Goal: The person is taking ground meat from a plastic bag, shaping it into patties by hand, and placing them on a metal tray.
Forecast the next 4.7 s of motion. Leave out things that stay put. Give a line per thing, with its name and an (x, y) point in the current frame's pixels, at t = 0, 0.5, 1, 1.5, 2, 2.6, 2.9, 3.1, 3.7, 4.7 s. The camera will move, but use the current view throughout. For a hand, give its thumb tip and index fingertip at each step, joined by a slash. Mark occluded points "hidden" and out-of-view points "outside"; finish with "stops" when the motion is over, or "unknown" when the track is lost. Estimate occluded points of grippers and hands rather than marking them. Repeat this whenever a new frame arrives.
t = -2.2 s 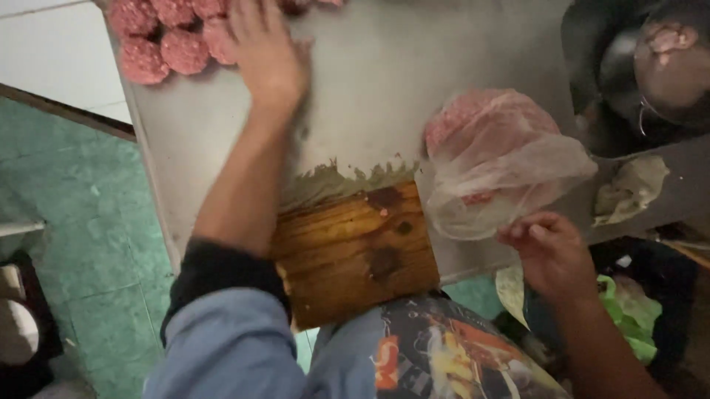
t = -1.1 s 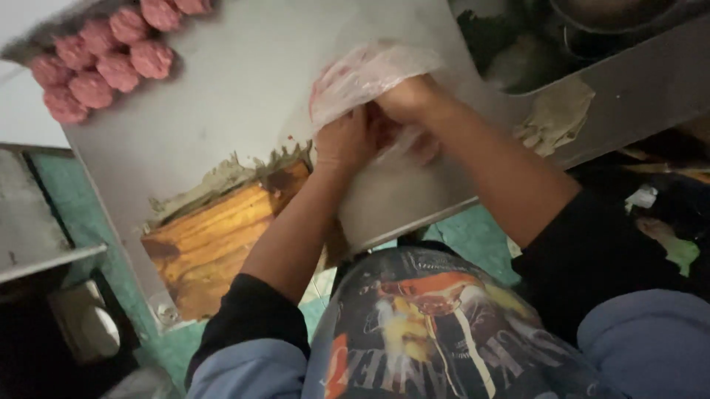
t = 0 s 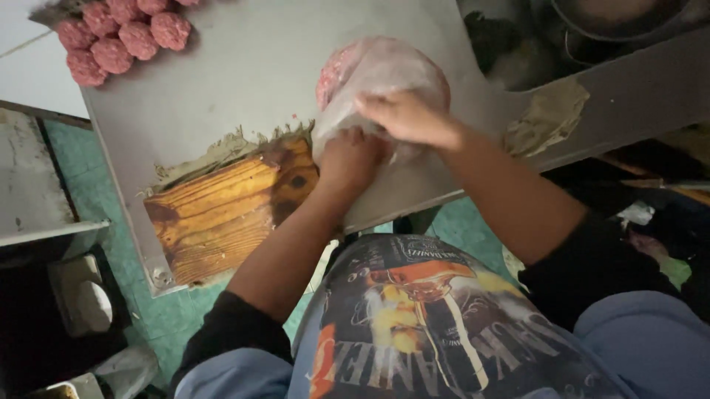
plastic bag of ground meat: (380, 91) (377, 101) (374, 100) (374, 96) (374, 96) (382, 105) (385, 99) (384, 101) (378, 109) (378, 109)
ground meat ball: hidden (366, 126) (341, 126) hidden hidden (471, 167) (469, 167) (461, 166) (443, 164) hidden
left hand: (383, 151)/(373, 144) (376, 145)/(369, 113) (348, 125)/(350, 110) (415, 161)/(401, 121) (419, 156)/(421, 133) (391, 128)/(390, 121) (419, 125)/(418, 117) (412, 124)/(411, 116) (424, 166)/(420, 167) (314, 230)/(290, 192)
right hand: (362, 107)/(362, 113) (373, 128)/(361, 122) (379, 126)/(374, 124) (411, 126)/(388, 120) (449, 104)/(389, 117) (521, 125)/(463, 138) (517, 134)/(461, 140) (509, 135)/(458, 140) (462, 141)/(437, 151) (345, 153)/(310, 156)

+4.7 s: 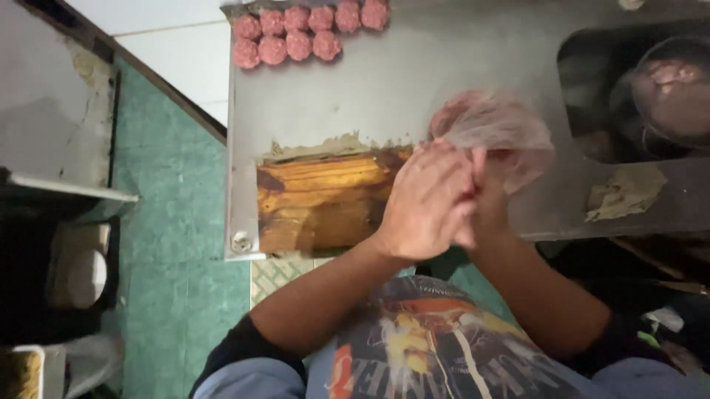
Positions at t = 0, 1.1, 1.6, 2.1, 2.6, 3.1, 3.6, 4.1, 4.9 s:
plastic bag of ground meat: (494, 133) (494, 133) (494, 133) (494, 133) (481, 117) (486, 117) (493, 118) (500, 118) (519, 119)
ground meat ball: hidden (454, 186) (365, 111) (362, 69) (360, 31) stops
ground meat ball: hidden hidden hidden hidden hidden hidden (471, 133) (495, 144) (501, 153)
left hand: (468, 202)/(468, 160) (452, 205)/(459, 171) (372, 117)/(370, 114) (380, 57)/(372, 25) (483, 158)/(478, 138) (464, 140)/(457, 100) (462, 153)/(463, 128) (483, 146)/(492, 127) (488, 163)/(501, 145)
right hand: (487, 154)/(447, 152) (474, 149)/(426, 146) (523, 171)/(488, 150) (535, 202)/(512, 194) (490, 80)/(482, 81) (474, 135)/(478, 102) (482, 135)/(473, 108) (514, 138)/(500, 114) (529, 126)/(500, 124)

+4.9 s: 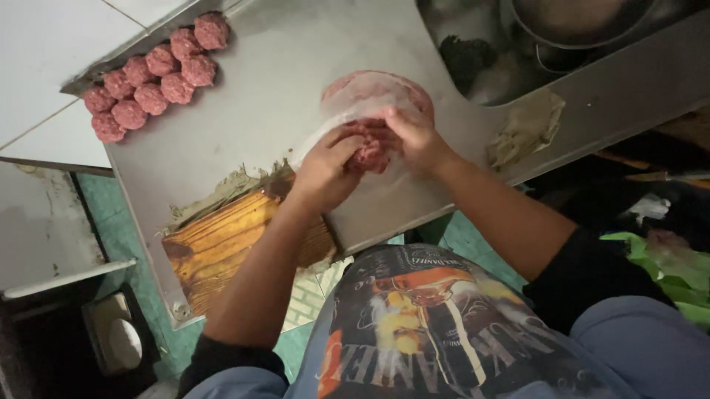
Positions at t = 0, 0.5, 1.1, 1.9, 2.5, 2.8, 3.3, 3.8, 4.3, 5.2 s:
ground meat ball: (371, 152) (373, 152) (376, 152) (395, 158) (427, 137) (424, 138) (418, 139) (409, 141) (398, 136) (406, 122)
left hand: (362, 166)/(367, 144) (427, 174)/(397, 131) (362, 147)/(359, 121) (386, 176)/(379, 143) (359, 162)/(359, 130) (384, 149)/(377, 122) (414, 157)/(408, 132) (393, 161)/(394, 118) (399, 169)/(383, 136) (365, 152)/(368, 128)
right hand: (392, 110)/(366, 115) (412, 115)/(367, 125) (403, 122)/(368, 117) (406, 115)/(377, 134) (453, 105)/(421, 118) (423, 127)/(380, 122) (414, 106)/(379, 110) (445, 93)/(386, 99) (396, 149)/(390, 108) (396, 164)/(407, 95)

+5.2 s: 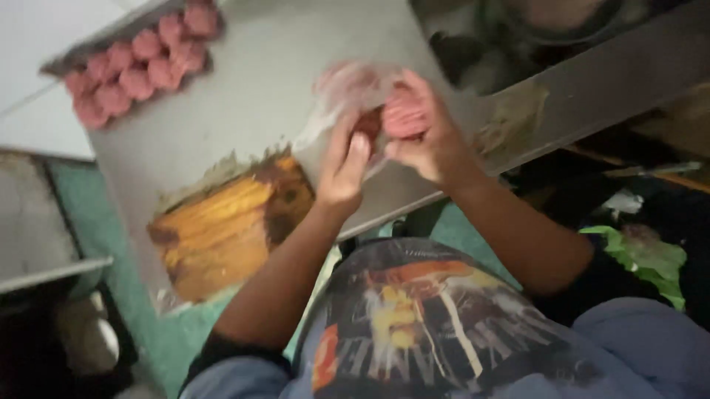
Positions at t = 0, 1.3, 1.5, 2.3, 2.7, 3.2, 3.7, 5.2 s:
plastic bag of ground meat: (353, 102) (353, 102) (353, 102) (353, 102) (353, 102) (366, 115) (357, 101) (371, 120)
ground meat ball: (405, 115) (380, 138) (376, 142) (392, 117) (401, 118) (437, 115) (402, 136) (179, 75)
left hand: (364, 144)/(367, 122) (401, 165)/(393, 139) (347, 166)/(350, 119) (382, 154)/(369, 131) (382, 152)/(377, 141) (369, 159)/(371, 153) (384, 145)/(386, 114) (386, 178)/(389, 165)
right hand: (394, 155)/(406, 90) (418, 104)/(359, 121) (421, 109)/(362, 129) (383, 145)/(375, 97) (394, 148)/(388, 92) (459, 119)/(448, 79) (426, 104)/(376, 96) (398, 97)/(377, 113)

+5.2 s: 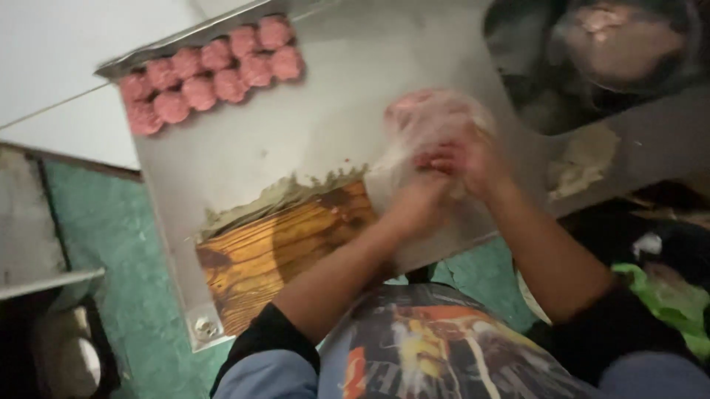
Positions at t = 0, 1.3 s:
plastic bag of ground meat: (433, 139) (439, 123)
left hand: (445, 198)/(447, 185) (415, 196)/(420, 163)
right hand: (465, 118)/(433, 131) (452, 184)/(448, 171)

